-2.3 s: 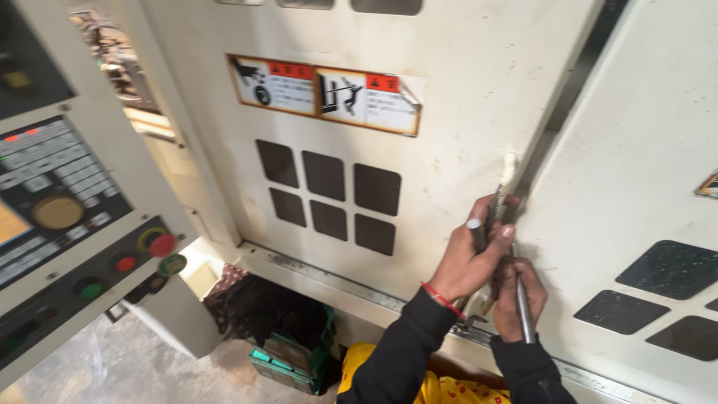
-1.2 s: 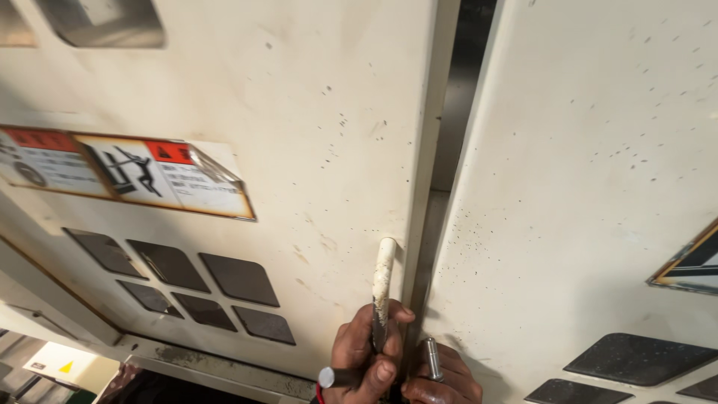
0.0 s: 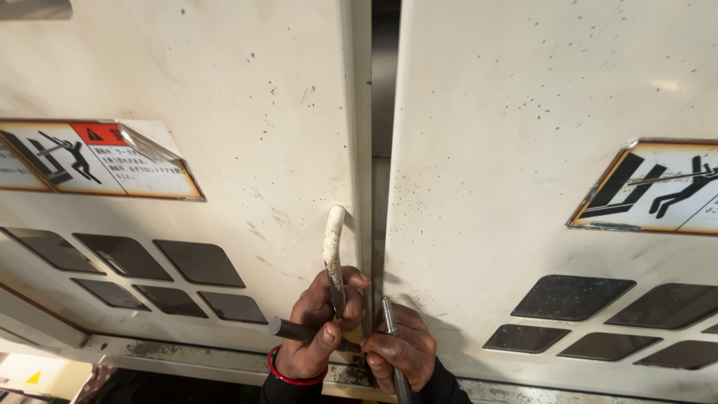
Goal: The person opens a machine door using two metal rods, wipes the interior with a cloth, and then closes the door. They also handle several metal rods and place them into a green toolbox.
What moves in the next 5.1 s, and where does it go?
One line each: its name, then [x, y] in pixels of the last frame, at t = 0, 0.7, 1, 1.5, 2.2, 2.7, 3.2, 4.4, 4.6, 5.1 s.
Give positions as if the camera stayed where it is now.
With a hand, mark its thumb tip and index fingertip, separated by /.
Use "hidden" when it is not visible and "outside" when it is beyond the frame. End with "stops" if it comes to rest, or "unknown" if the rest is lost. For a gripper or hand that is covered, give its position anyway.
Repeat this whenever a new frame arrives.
left hand: [333, 324]/[359, 279] [344, 319]/[354, 269] [342, 322]/[352, 269] [342, 323]/[358, 274] [347, 319]/[359, 270] stops

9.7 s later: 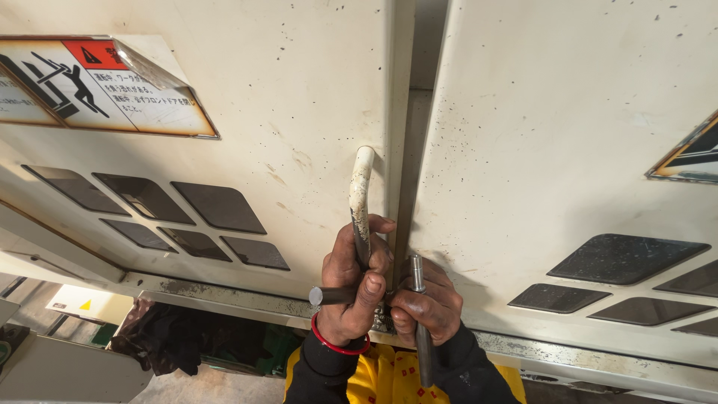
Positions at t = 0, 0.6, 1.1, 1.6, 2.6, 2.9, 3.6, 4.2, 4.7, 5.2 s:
cream sliding machine door with handle: [214, 151] [213, 149] [214, 151] [212, 149] [210, 152] [215, 154] [205, 149] [188, 149] stops
dark metal rod with flat end: [347, 295] [348, 296] [347, 297] [346, 296] [345, 295] [345, 293] [334, 289] [330, 291] stops
left hand: [379, 275]/[383, 228] [383, 275]/[386, 221] [381, 275]/[387, 223] [381, 276]/[385, 222] [379, 275]/[382, 224] [382, 277]/[379, 220] [366, 267]/[367, 221] [357, 262]/[351, 219] stops

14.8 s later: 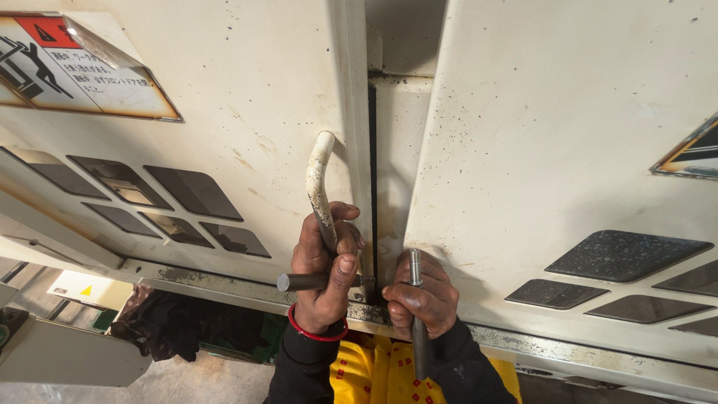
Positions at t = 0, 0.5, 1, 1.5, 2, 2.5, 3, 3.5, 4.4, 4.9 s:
metal rod with shiny threaded tip: [418, 315] [418, 314] [418, 312] [421, 313] [421, 313] [421, 312] [420, 310] [422, 306] stops
left hand: [352, 254]/[348, 212] [351, 253]/[347, 211] [350, 255]/[345, 211] [353, 254]/[349, 212] [354, 254]/[349, 210] [355, 254]/[350, 207] [355, 252]/[354, 208] [357, 251]/[357, 203] [358, 242]/[357, 201] [357, 244]/[353, 198]
right hand: [388, 308]/[389, 294] [386, 306]/[389, 292] [387, 307]/[388, 291] [389, 307]/[390, 291] [390, 304]/[391, 290] [390, 308]/[391, 291] [387, 302]/[390, 287] [390, 299]/[392, 284] stops

